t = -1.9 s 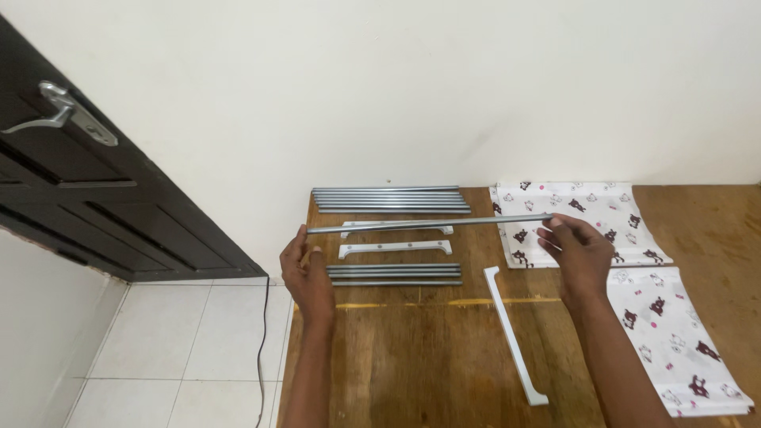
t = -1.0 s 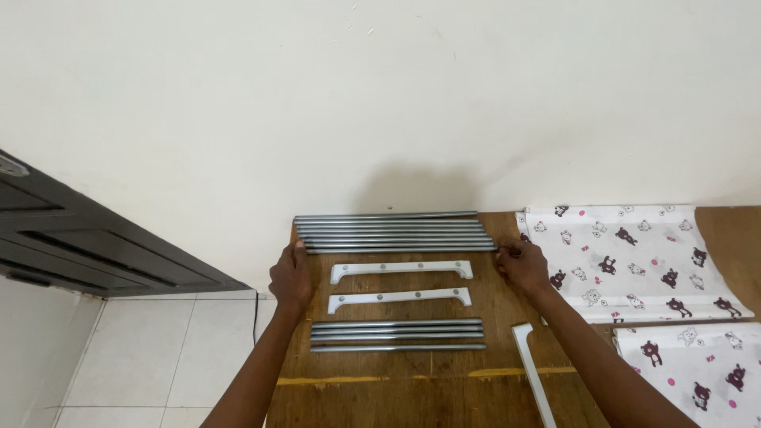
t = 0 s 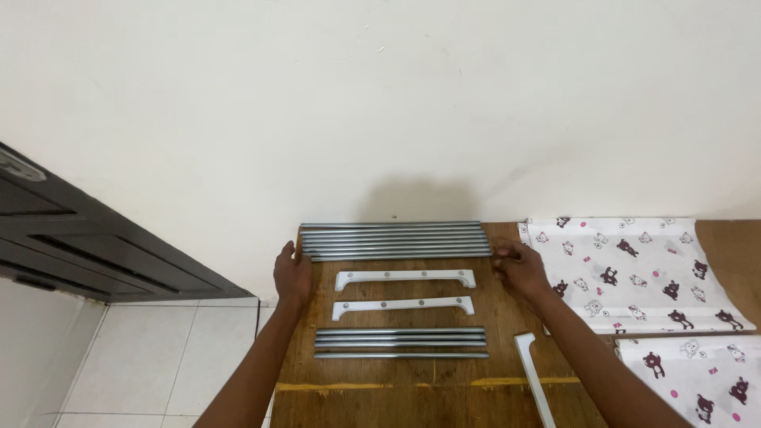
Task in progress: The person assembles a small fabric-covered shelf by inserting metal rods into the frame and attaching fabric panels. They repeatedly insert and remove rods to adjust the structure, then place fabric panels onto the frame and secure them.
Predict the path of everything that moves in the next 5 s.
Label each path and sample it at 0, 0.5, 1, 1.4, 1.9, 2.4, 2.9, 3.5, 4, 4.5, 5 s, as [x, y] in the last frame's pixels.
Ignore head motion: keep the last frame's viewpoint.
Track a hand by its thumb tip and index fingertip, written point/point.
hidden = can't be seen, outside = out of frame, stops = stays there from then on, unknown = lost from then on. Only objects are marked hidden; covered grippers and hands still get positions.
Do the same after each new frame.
white plastic bracket: [537, 390] [524, 381] [534, 401] [461, 378] [414, 317] [408, 304] [405, 311] stops
left hand: [305, 256]/[290, 242] [371, 360]/[360, 338] outside/[473, 397] outside/[377, 414] [325, 351]/[327, 334] [333, 313]/[334, 305] [329, 317]/[329, 305] outside/[385, 418] outside unknown
right hand: [498, 263]/[496, 248] [527, 409]/[553, 406] outside outside [500, 340]/[500, 328] [476, 319]/[473, 302] [497, 325]/[500, 308] outside outside outside unknown

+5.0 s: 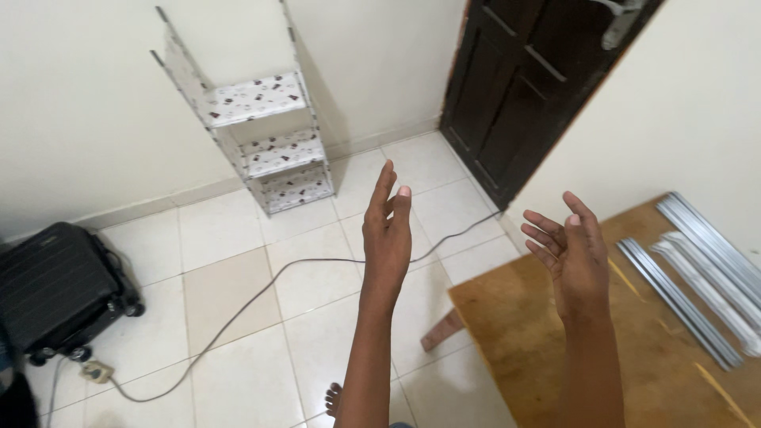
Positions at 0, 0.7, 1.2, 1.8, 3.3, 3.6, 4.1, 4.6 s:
bear-print fabric panel: [294, 45] [294, 45] [294, 45] [294, 45] [279, 33] [276, 26] [271, 12] outside
left hand: [405, 189]/[390, 162] [186, 186]/[187, 172] [177, 81]/[171, 76] [158, 10]/[154, 7] [290, 40]/[278, 37] [289, 36]/[276, 30] [275, 20]/[267, 12] outside
right hand: [578, 217]/[563, 197] [310, 167]/[327, 148] [279, 65]/[290, 57] [249, 4]/[259, 3] [276, 20]/[285, 35] [270, 8]/[277, 23] outside/[274, 6] outside

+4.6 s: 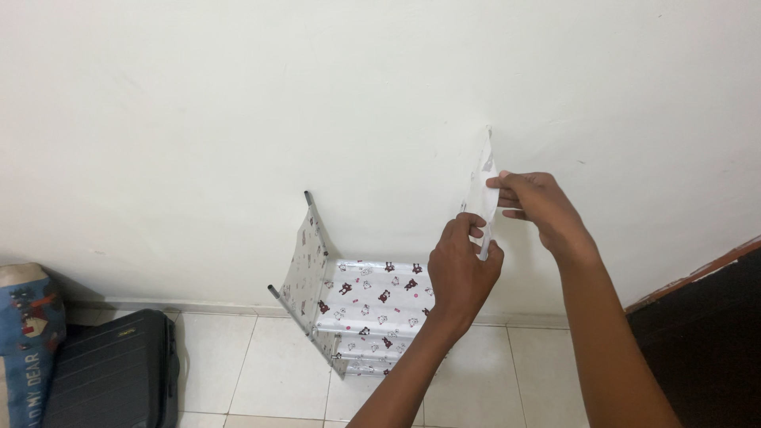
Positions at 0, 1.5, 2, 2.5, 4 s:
bear-print fabric panel: [480, 196] [465, 211] [632, 318] outside hidden
left hand: [492, 246]/[478, 226] [374, 176]/[369, 169] [500, 323]/[509, 309] outside unknown
right hand: [505, 172]/[491, 188] [551, 239]/[555, 235] [710, 415]/[711, 402] outside unknown

